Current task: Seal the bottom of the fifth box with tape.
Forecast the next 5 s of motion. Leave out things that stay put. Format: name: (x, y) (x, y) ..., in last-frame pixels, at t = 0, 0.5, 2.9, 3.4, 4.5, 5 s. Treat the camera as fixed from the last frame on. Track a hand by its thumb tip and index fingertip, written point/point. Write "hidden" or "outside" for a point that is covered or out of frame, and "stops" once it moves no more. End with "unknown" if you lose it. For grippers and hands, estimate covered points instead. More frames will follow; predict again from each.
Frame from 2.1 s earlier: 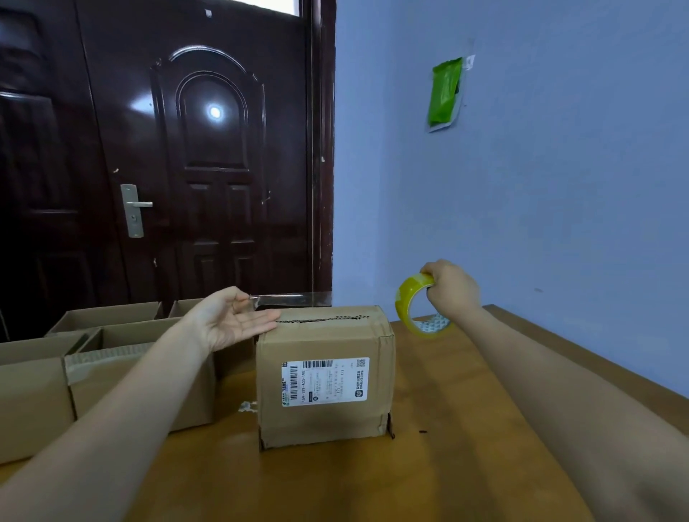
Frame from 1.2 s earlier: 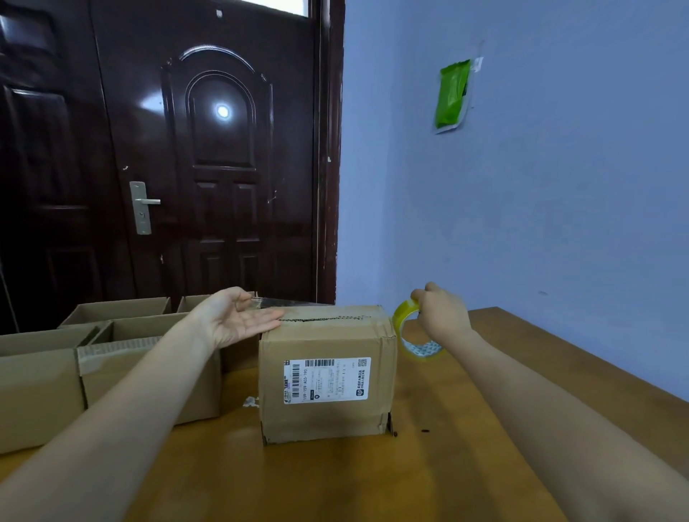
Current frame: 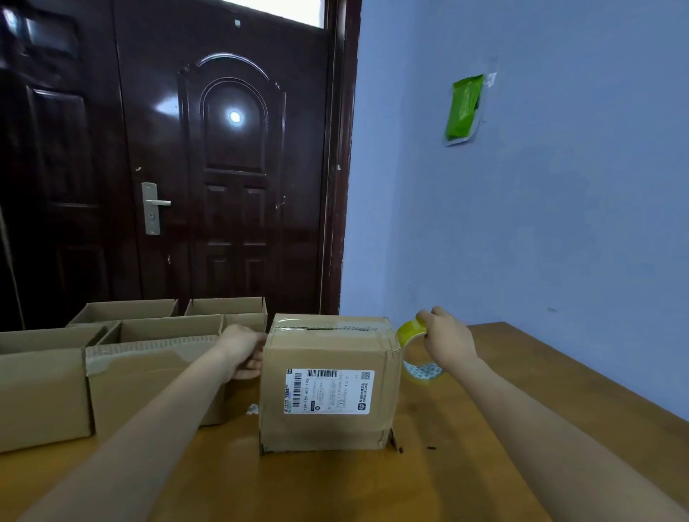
cardboard box with shipping label: (329, 384) (329, 384) (306, 382) stops
yellow tape roll: (421, 351) (419, 351) (405, 374) stops
black utility knife: hidden hidden (301, 454) (415, 361) (427, 345) (414, 337)
left hand: (263, 335)/(269, 348) (252, 334)/(263, 342) (273, 327)/(276, 330) (279, 326)/(277, 334) stops
right hand: (439, 330)/(425, 322) (437, 329)/(419, 317) (300, 455)/(296, 464) (418, 369)/(402, 363) (415, 335)/(408, 338) (402, 330)/(399, 337)

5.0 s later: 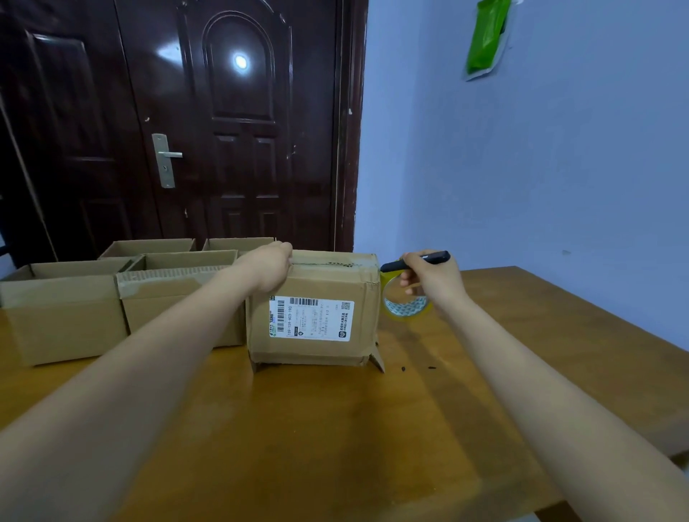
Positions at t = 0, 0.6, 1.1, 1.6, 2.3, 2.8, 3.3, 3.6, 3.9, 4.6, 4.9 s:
yellow tape roll: (405, 294) (405, 294) (405, 294) (405, 294) (405, 294) (405, 294) (398, 298) (396, 314) (391, 313) stops
black utility knife: (416, 262) (421, 252) (424, 244) (416, 253) (343, 340) (291, 416) (294, 422) stops
left hand: (289, 255)/(283, 264) (287, 253)/(284, 262) (288, 253)/(285, 262) (289, 253)/(286, 262) (290, 254)/(285, 265) (318, 267)/(292, 264) (321, 294)/(295, 271) (323, 298)/(298, 278) stops
right hand: (405, 256)/(402, 263) (415, 251)/(408, 260) (410, 239)/(412, 256) (406, 250)/(409, 261) (330, 347)/(344, 349) (285, 435)/(304, 401) (399, 268)/(398, 269) (386, 302)/(384, 280) (379, 299)/(375, 281) (380, 293)/(374, 280) (383, 293)/(376, 281)

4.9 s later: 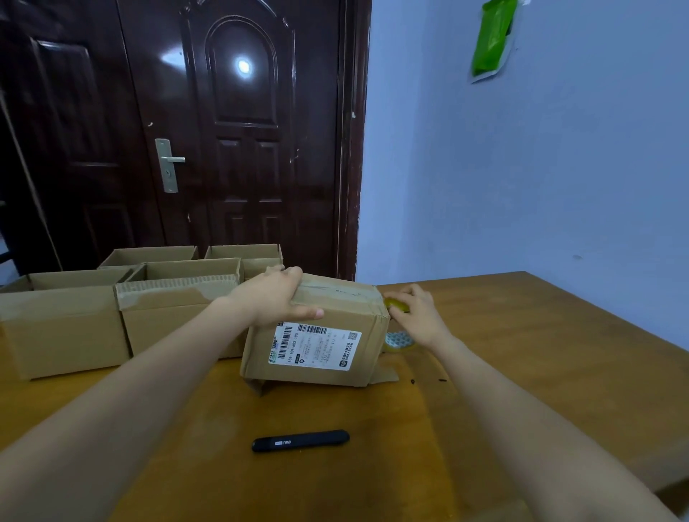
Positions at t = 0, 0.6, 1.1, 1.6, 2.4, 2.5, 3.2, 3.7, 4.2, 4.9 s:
cardboard box with shipping label: (317, 332) (318, 330) (307, 332) (313, 323) (314, 324) (313, 323) (304, 338) (297, 347) (335, 302) (370, 263)
yellow tape roll: (397, 325) (400, 328) (416, 330) (406, 334) (417, 381) stops
left hand: (324, 311)/(298, 290) (324, 312)/(300, 288) (311, 304)/(282, 291) (301, 298)/(277, 282) (310, 298)/(289, 264) (309, 298)/(288, 264) (309, 313)/(288, 277) (271, 288)/(267, 279) (300, 268)/(269, 237) (345, 252)/(288, 225)
right hand: (391, 302)/(383, 290) (393, 310)/(385, 296) (406, 322)/(416, 305) (399, 319)/(412, 315) (397, 273)/(407, 294) (372, 250)/(374, 246) (356, 281)/(347, 295) (351, 279)/(332, 308) (385, 246)/(374, 266) (433, 239)/(428, 237)

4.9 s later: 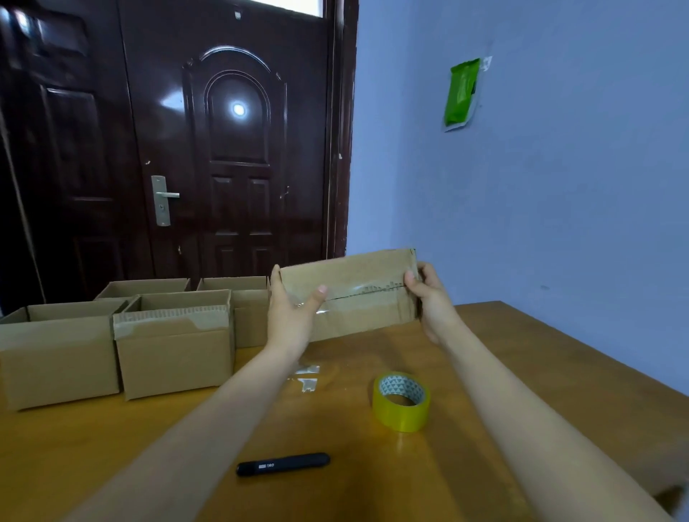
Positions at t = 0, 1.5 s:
cardboard box with shipping label: (349, 294) (323, 329)
left hand: (326, 284)/(276, 261) (294, 364)/(271, 339)
right hand: (403, 273)/(400, 271) (351, 336)/(363, 328)

